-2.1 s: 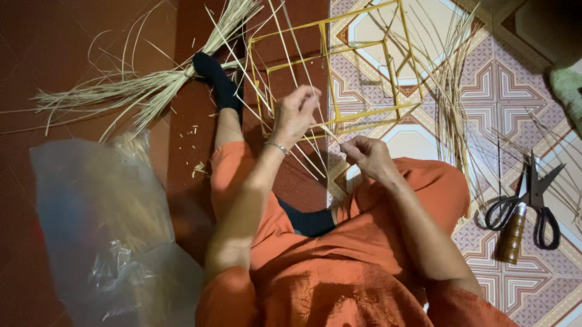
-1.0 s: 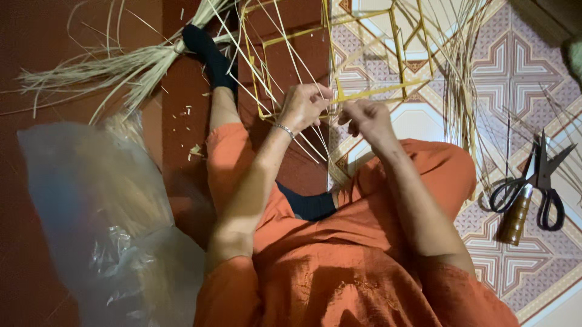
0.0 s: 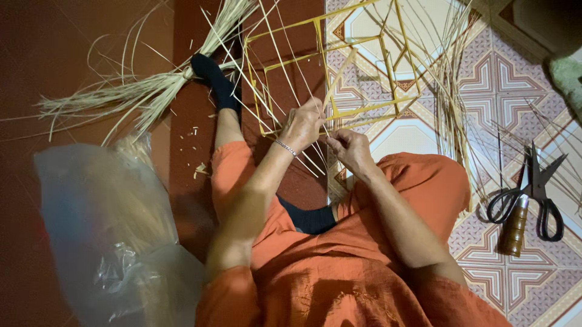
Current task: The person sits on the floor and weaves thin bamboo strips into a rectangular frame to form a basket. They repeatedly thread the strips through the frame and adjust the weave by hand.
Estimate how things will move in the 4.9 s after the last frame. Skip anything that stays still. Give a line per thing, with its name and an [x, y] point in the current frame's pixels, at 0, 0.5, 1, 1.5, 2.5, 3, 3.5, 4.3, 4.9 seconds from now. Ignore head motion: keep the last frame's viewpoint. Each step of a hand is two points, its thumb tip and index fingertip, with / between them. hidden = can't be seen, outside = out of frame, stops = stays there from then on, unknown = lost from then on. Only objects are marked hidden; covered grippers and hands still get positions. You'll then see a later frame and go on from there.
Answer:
thin pale bamboo strip: [295, 62] [289, 65] [288, 63] [284, 80] [309, 57] [316, 50] [302, 57] [316, 47] [325, 53]
left hand: [324, 120]/[321, 119] [320, 117]/[321, 118] [320, 120]/[322, 114] [324, 114]/[326, 109] [327, 123]/[330, 117] [328, 122]/[328, 126] [331, 123]/[331, 121] [325, 122]/[330, 109] [332, 117]/[330, 118]
right hand: [328, 141]/[331, 139] [327, 140]/[329, 137] [323, 140]/[330, 132] [339, 128]/[340, 131] [353, 97]/[358, 94] [336, 132]/[342, 124] [335, 131]/[341, 130] [335, 96]/[337, 90] [357, 98]/[361, 96]

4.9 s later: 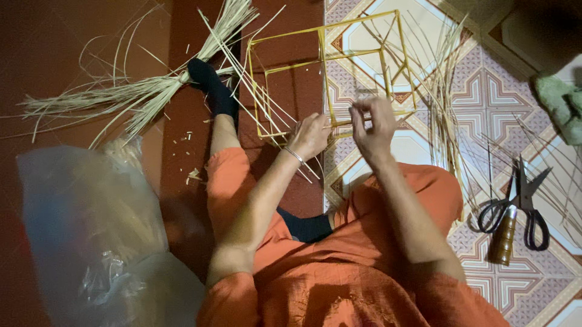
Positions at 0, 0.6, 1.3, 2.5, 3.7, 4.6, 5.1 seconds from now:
thin pale bamboo strip: [323, 64] [297, 63] [294, 72] [291, 66] [291, 69] [280, 87] [271, 65]
left hand: [328, 125]/[326, 126] [327, 130]/[326, 127] [324, 126]/[323, 124] [334, 129]/[340, 111] [337, 124]/[341, 120] stops
right hand: [354, 108]/[359, 107] [330, 139]/[335, 137] [343, 116]/[350, 110] [354, 138]/[361, 139] [340, 134]/[344, 135] [419, 140]/[427, 140] [436, 133]/[437, 138]

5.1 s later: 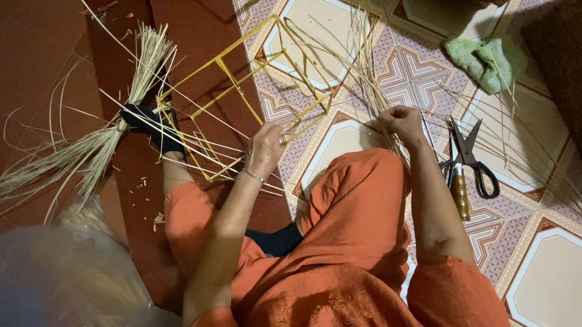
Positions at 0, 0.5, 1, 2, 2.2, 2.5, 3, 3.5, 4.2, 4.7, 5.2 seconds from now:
thin pale bamboo strip: [186, 98] [179, 98] [189, 111] stops
thin pale bamboo strip: [371, 86] [374, 81] [370, 83] [234, 93] [165, 100] [167, 97] [169, 95] [246, 66] [241, 77] [251, 83] [258, 79]
long wide tan bamboo strip: hidden hidden hidden [412, 72] [407, 82] [403, 88] stops
left hand: [274, 132]/[282, 128] [279, 137]/[281, 125] [308, 133]/[309, 132] [250, 114]/[256, 112] [195, 112]/[196, 104] [203, 112]/[201, 104] [207, 113]/[208, 104] [268, 99]/[268, 99] [276, 115]/[270, 115] [284, 130]/[279, 120] [285, 128]/[287, 125]
right hand: [378, 114]/[380, 119] [389, 108]/[389, 109] [387, 121]/[386, 123] [408, 106]/[415, 106] [407, 107]/[424, 93] [306, 134]/[305, 120] [283, 133]/[278, 122] [298, 142]/[297, 137] [295, 132]/[298, 128] [307, 104]/[294, 123] [290, 140]/[293, 142]

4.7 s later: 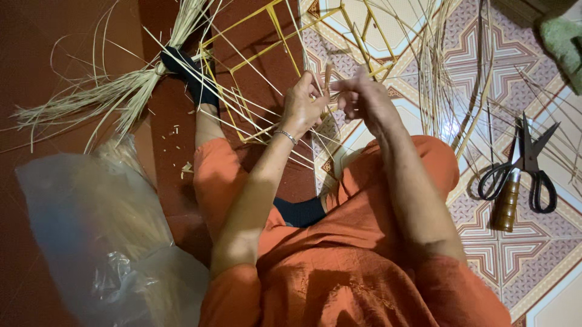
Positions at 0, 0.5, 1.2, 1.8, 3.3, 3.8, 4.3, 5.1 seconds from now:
thin pale bamboo strip: [299, 41] [308, 37] [316, 37] [297, 27] [301, 23] [302, 31] [311, 25] [289, 22]
left hand: [326, 99]/[322, 87] [327, 97]/[329, 94] [325, 96]/[324, 94] [323, 96]/[324, 93] [329, 100]/[327, 90] [336, 104]/[336, 99] [336, 107]/[334, 88] [327, 101]/[335, 94]
right hand: [357, 73]/[338, 93] [329, 112]/[331, 113] [327, 111]/[333, 107] [323, 112]/[327, 112] [336, 93]/[344, 92] [353, 86]/[357, 72] [349, 97]/[353, 97] [360, 86]/[361, 85]

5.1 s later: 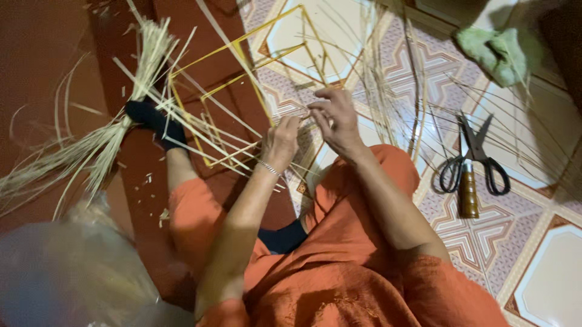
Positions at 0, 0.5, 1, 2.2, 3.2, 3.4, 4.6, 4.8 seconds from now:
thin pale bamboo strip: [241, 64] [231, 68] [225, 60] [221, 55] [222, 68] stops
thin pale bamboo strip: hidden hidden [376, 83] [336, 103] [196, 60] [239, 48] [258, 68] [237, 52]
left hand: [290, 127]/[297, 120] [291, 124]/[292, 127] [294, 121]/[298, 118] [296, 114]/[302, 107] [230, 79]/[230, 75] [269, 81]/[272, 86] [294, 113]/[292, 113] [294, 122]/[289, 117]
right hand: [316, 110]/[317, 109] [367, 126]/[377, 121] [375, 118]/[380, 117] [347, 117]/[344, 117] [302, 117]/[304, 123] [307, 120]/[305, 123] [304, 120]/[304, 123] [298, 121]/[299, 124]

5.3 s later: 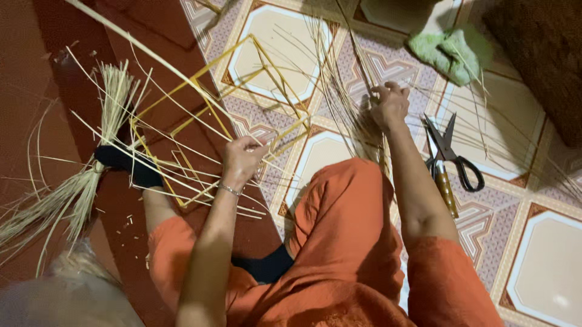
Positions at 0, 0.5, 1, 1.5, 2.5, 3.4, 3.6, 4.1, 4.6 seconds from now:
yellow rectangular basket frame: [218, 123] [220, 118] [228, 113] stops
thin pale bamboo strip: [168, 67] [171, 73] [208, 85] [211, 88] [208, 93] [207, 89] [213, 91] [208, 87] [204, 85]
long wide tan bamboo strip: [375, 91] [389, 111] [316, 196] [277, 167] [304, 235] [298, 230] [314, 229] [298, 226] [292, 228]
left hand: [268, 147]/[265, 143] [270, 144]/[269, 141] [276, 139]/[273, 137] [278, 141]/[275, 137] [277, 140]/[274, 138] stops
right hand: [370, 94]/[371, 87] [399, 120]/[400, 109] [352, 195]/[355, 186] [317, 149]/[310, 152] [335, 224]/[328, 230] [329, 214]/[321, 222] [342, 214]/[334, 223] [328, 208]/[319, 215] [321, 206]/[314, 213]

